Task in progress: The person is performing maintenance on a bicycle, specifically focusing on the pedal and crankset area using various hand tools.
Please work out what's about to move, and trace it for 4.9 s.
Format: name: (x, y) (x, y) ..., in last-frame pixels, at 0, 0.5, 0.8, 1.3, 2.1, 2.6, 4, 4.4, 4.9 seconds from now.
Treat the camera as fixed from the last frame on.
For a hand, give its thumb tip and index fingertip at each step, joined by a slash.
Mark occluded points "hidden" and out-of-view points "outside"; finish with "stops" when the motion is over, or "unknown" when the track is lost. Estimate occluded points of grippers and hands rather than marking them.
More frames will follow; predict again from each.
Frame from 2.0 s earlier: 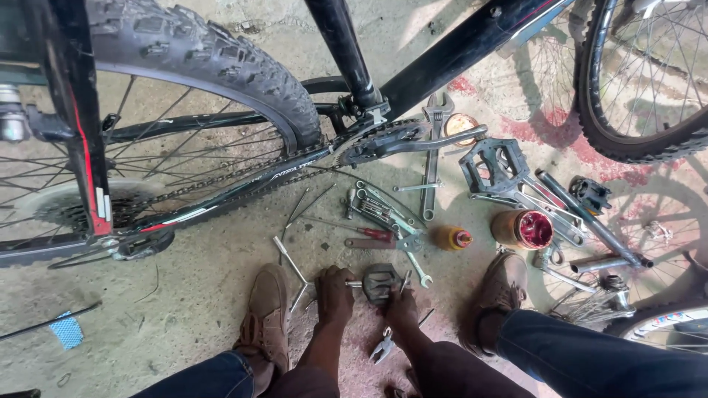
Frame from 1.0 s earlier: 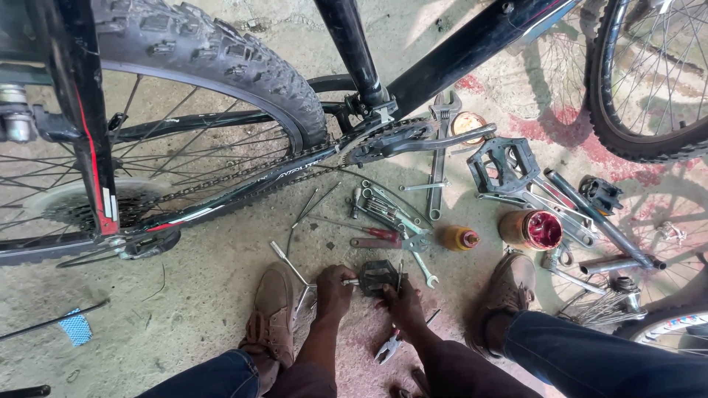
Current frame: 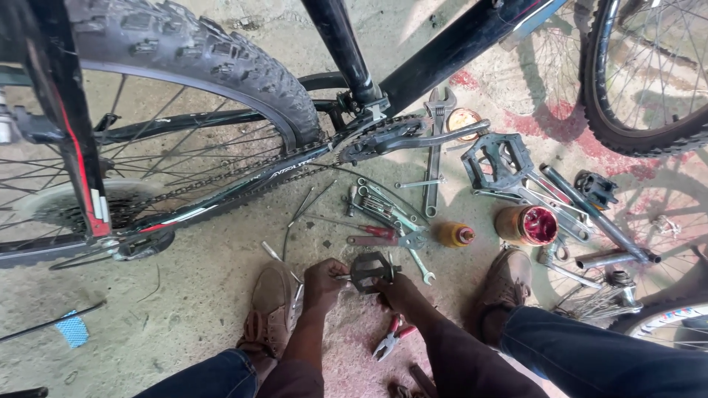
left hand: (347, 283)/(348, 274) (352, 284)/(357, 264) (368, 288)/(365, 265) (373, 290)/(375, 257) (372, 290)/(375, 257) (374, 290)/(375, 255) (373, 292)/(378, 258) (378, 288)/(380, 256) (362, 277)/(354, 281)
right hand: (374, 281)/(381, 292) (375, 273)/(385, 302) (374, 272)/(383, 299) (391, 274)/(384, 287) (403, 289)/(404, 300) (415, 272)/(416, 277) (405, 261)/(403, 273) (399, 267)/(397, 280) (401, 296)/(398, 302)

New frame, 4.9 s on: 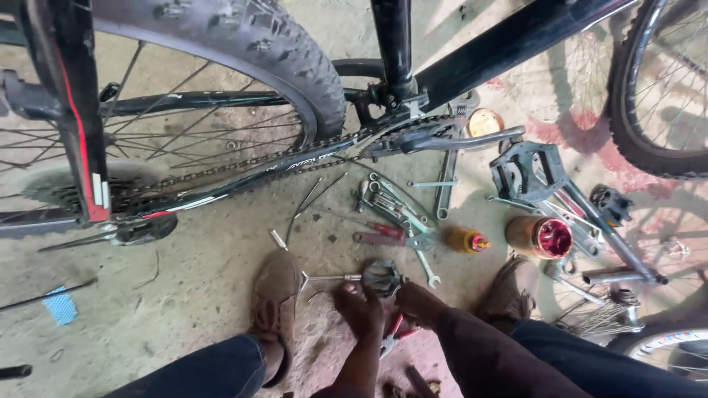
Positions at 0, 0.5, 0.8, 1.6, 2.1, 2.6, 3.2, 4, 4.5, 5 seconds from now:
left hand: (368, 284)/(358, 286) (379, 272)/(379, 282) (376, 277)/(372, 274) (373, 275)/(372, 283) (377, 276)/(381, 310) (378, 278)/(383, 310) (382, 278)/(389, 304) (390, 279)/(388, 254) (394, 283)/(393, 258) (382, 290)/(392, 254)
right hand: (404, 305)/(400, 312) (402, 290)/(401, 300) (405, 293)/(411, 315) (403, 291)/(397, 312) (407, 290)/(397, 317) (405, 301)/(401, 312) (417, 306)/(404, 321) (406, 291)/(411, 302) (412, 296)/(412, 304) (418, 289)/(417, 297)

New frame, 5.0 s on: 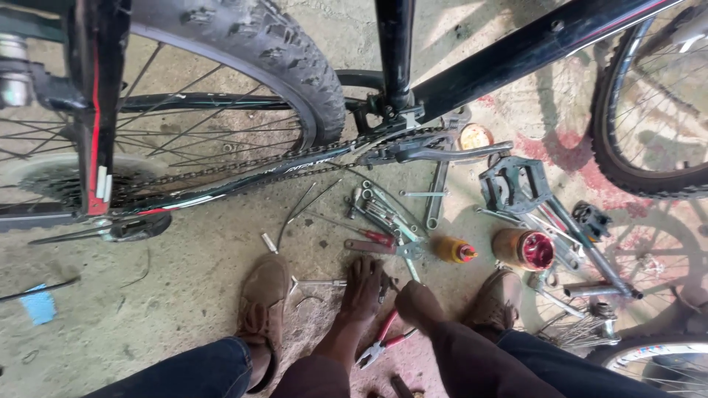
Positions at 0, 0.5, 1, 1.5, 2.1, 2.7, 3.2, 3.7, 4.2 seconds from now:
silver open-end spanner: (395, 287) (394, 294) (395, 299) (401, 299) (400, 272) (401, 272) (396, 276) (397, 286) (395, 310)
left hand: (371, 299)/(381, 264) (371, 298)/(379, 264) (374, 305)/(382, 262) (367, 307)/(379, 258) (379, 314)/(382, 262) (385, 306)/(383, 263) (388, 299)/(377, 263) (388, 294)/(374, 264) (394, 293)/(378, 264)
right hand: (406, 298)/(404, 305) (396, 312)/(395, 312) (391, 314)/(385, 323) (404, 317)/(398, 331) (418, 260)/(424, 263) (401, 225)/(408, 233) (383, 236)/(397, 245) (405, 282)/(401, 283) (389, 334)/(394, 352)

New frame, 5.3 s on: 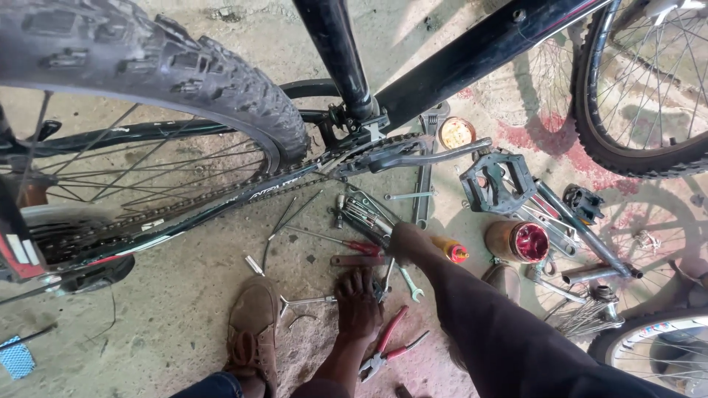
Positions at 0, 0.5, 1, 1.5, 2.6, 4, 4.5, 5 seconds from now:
dark bicycle pedal: (376, 291) (375, 292) (375, 287) (375, 291) (378, 291) (371, 300) (355, 303) (358, 319)
Y-shaped socket wrench: (287, 303) (287, 303) (287, 303) (287, 303) (287, 303) (287, 303) (285, 323) (283, 345)
silver open-end spanner: (388, 274) (384, 283) (384, 273) (383, 274) (387, 284) (393, 317) (372, 311) (387, 337)
left hand: (378, 300)/(365, 265) (381, 300)/(365, 266) (382, 299)/(365, 268) (382, 301)/(364, 270) (382, 301)/(363, 274) (390, 296)/(380, 289) (373, 326)/(382, 294) (364, 324)/(349, 313)
right hand: (395, 251)/(399, 251) (386, 248)/(390, 254) (376, 233)/(389, 251) (373, 237)/(381, 241) (380, 258)/(375, 253) (396, 333)/(397, 313) (389, 328)/(385, 331) (314, 345)/(318, 324)

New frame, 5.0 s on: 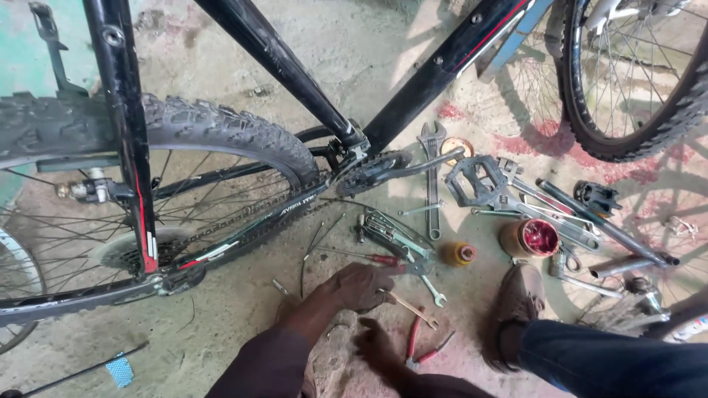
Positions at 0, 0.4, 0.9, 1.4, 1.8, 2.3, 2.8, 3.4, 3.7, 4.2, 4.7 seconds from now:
dark bicycle pedal: (377, 285) (371, 281) (355, 271) (360, 330) (430, 318) (394, 363) (366, 284) (369, 275) (371, 293) (378, 277) (210, 215)
Y-shaped socket wrench: (330, 332) (330, 346) (438, 348) outside outside outside (477, 394) (492, 390) outside outside (447, 294)
silver open-end spanner: (412, 308) (411, 281) (363, 181) (275, 291) (405, 257) (348, 332) (233, 271) hidden hidden hidden (81, 221)
left hand: (390, 300)/(377, 294) (380, 279)/(382, 273) (326, 234)/(327, 191) (307, 373)/(328, 242) (382, 367)/(418, 225) outside/(388, 291) (260, 250)/(244, 240) (265, 275)/(297, 208) (247, 283)/(305, 261) (315, 269)/(328, 256) (154, 181)/(156, 212)
right hand: (360, 338)/(360, 322) (339, 314)/(334, 306) (373, 312)/(364, 302) (427, 350)/(403, 336) (491, 349)/(452, 301) (432, 361)/(395, 344) (400, 297)/(392, 307) (404, 278)/(401, 304) (395, 310)/(386, 317) (386, 312)/(393, 318) (400, 282)/(409, 291)

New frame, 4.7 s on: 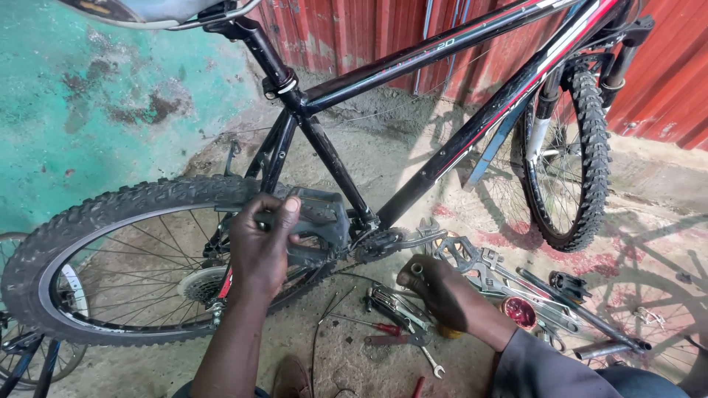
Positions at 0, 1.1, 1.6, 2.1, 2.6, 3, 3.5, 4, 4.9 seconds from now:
dark bicycle pedal: (315, 227) (304, 214) (329, 214) (328, 209) (341, 222) (373, 263) (394, 267) (394, 273) (392, 260)
Y-shaped socket wrench: (426, 290) (435, 285) (462, 228) (455, 227) (463, 239) (479, 256) (459, 188) (455, 191) (446, 176)
silver open-end spanner: (265, 224) (308, 266) (331, 268) (327, 256) (325, 264) (370, 328) (420, 330) (403, 330) (417, 323)
left hand: (299, 209)/(292, 225) (277, 189)/(297, 187) (307, 190)/(320, 196) (299, 187)/(309, 197) (320, 202)/(321, 213) (354, 243)/(370, 255) (371, 250)/(394, 266) (375, 260)/(395, 272) (368, 244)/(393, 254)
right hand: (399, 277)/(404, 289) (448, 236)/(409, 271) (450, 213)/(421, 222) (435, 217)/(413, 229) (430, 235)/(415, 246) (441, 243)/(443, 224) (497, 168)/(470, 143) (492, 168)/(461, 148) (441, 184)/(448, 143)

